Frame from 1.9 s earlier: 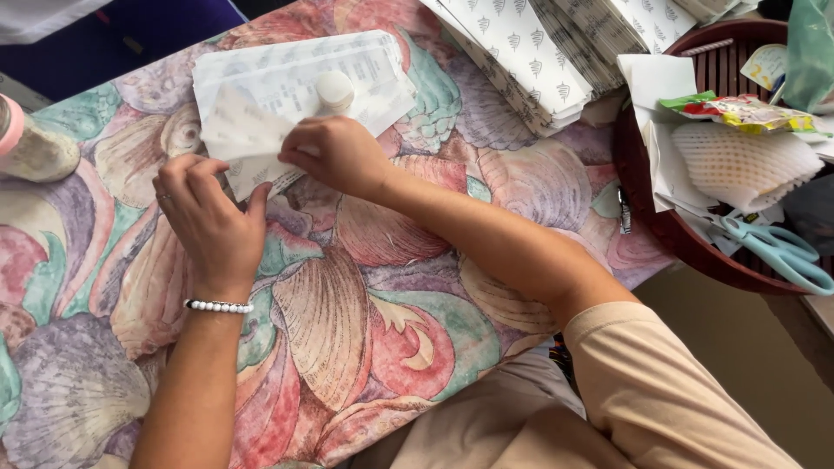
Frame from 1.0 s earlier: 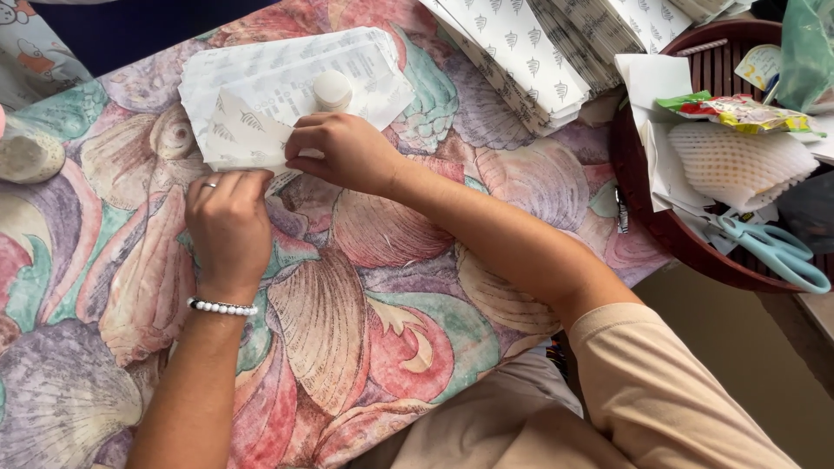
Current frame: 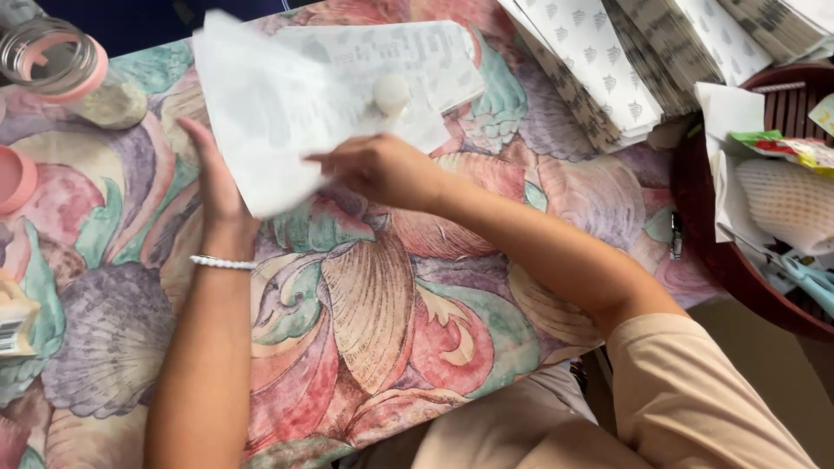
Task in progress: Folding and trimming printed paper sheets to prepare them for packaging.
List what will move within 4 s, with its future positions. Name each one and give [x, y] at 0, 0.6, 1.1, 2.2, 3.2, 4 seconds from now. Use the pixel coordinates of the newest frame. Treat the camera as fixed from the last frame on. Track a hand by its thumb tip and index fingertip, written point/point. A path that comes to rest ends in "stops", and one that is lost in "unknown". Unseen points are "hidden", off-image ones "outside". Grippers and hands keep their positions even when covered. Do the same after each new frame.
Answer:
printed white paper sheets: [293, 111] [287, 138] [308, 166] [320, 186] [320, 191] [323, 184]
left hand: [188, 122]/[265, 95] [224, 140]/[217, 127] [224, 196]/[214, 171] [221, 218]/[216, 237] [236, 225]/[198, 204] [224, 230]/[235, 234]
right hand: [342, 176]/[319, 167] [398, 63]/[401, 52] [415, 139]/[428, 64] [441, 171]/[461, 95] [444, 179]/[433, 128] [439, 174]/[439, 149]

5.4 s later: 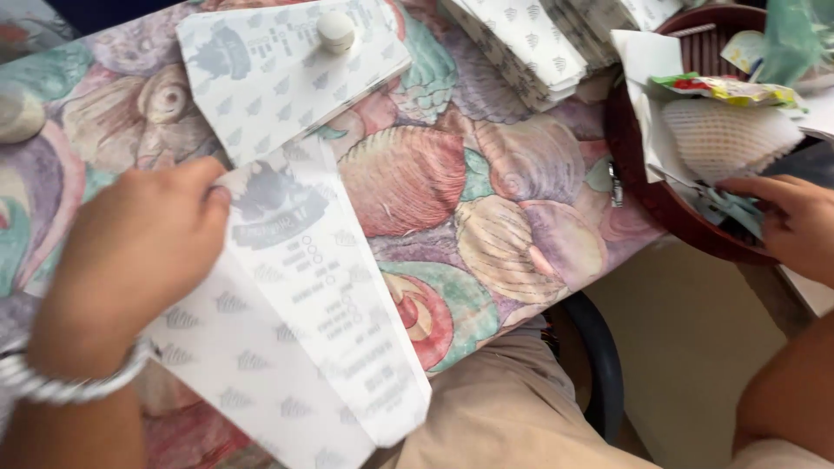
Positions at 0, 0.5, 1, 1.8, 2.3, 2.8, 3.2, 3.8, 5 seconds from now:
printed white paper sheets: [293, 306] [331, 318] [353, 330] [362, 337] [363, 337] [362, 338] [363, 338] [363, 337] [262, 146]
light blue scissors: [730, 206] [696, 209] [641, 215] [444, 214] [443, 213] [445, 212] [446, 210] [461, 183] [725, 202]
left hand: [216, 195]/[211, 214] [295, 218]/[309, 209] [324, 231]/[319, 243] [346, 237]/[333, 249] [348, 237]/[335, 247] [347, 238]/[336, 247] [345, 239]/[335, 248] [346, 237]/[334, 249] [135, 153]/[147, 181]

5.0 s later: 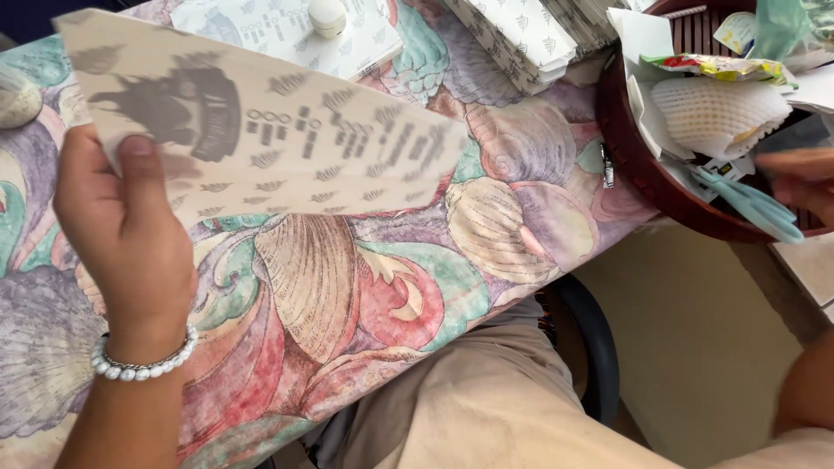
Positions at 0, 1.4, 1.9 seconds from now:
printed white paper sheets: [254, 130] [222, 151] [222, 134]
left hand: [129, 135]/[141, 162] [126, 195]/[134, 207] [135, 189]/[111, 176]
right hand: [767, 190]/[751, 155] [354, 128]/[386, 39] [350, 118]/[388, 23]

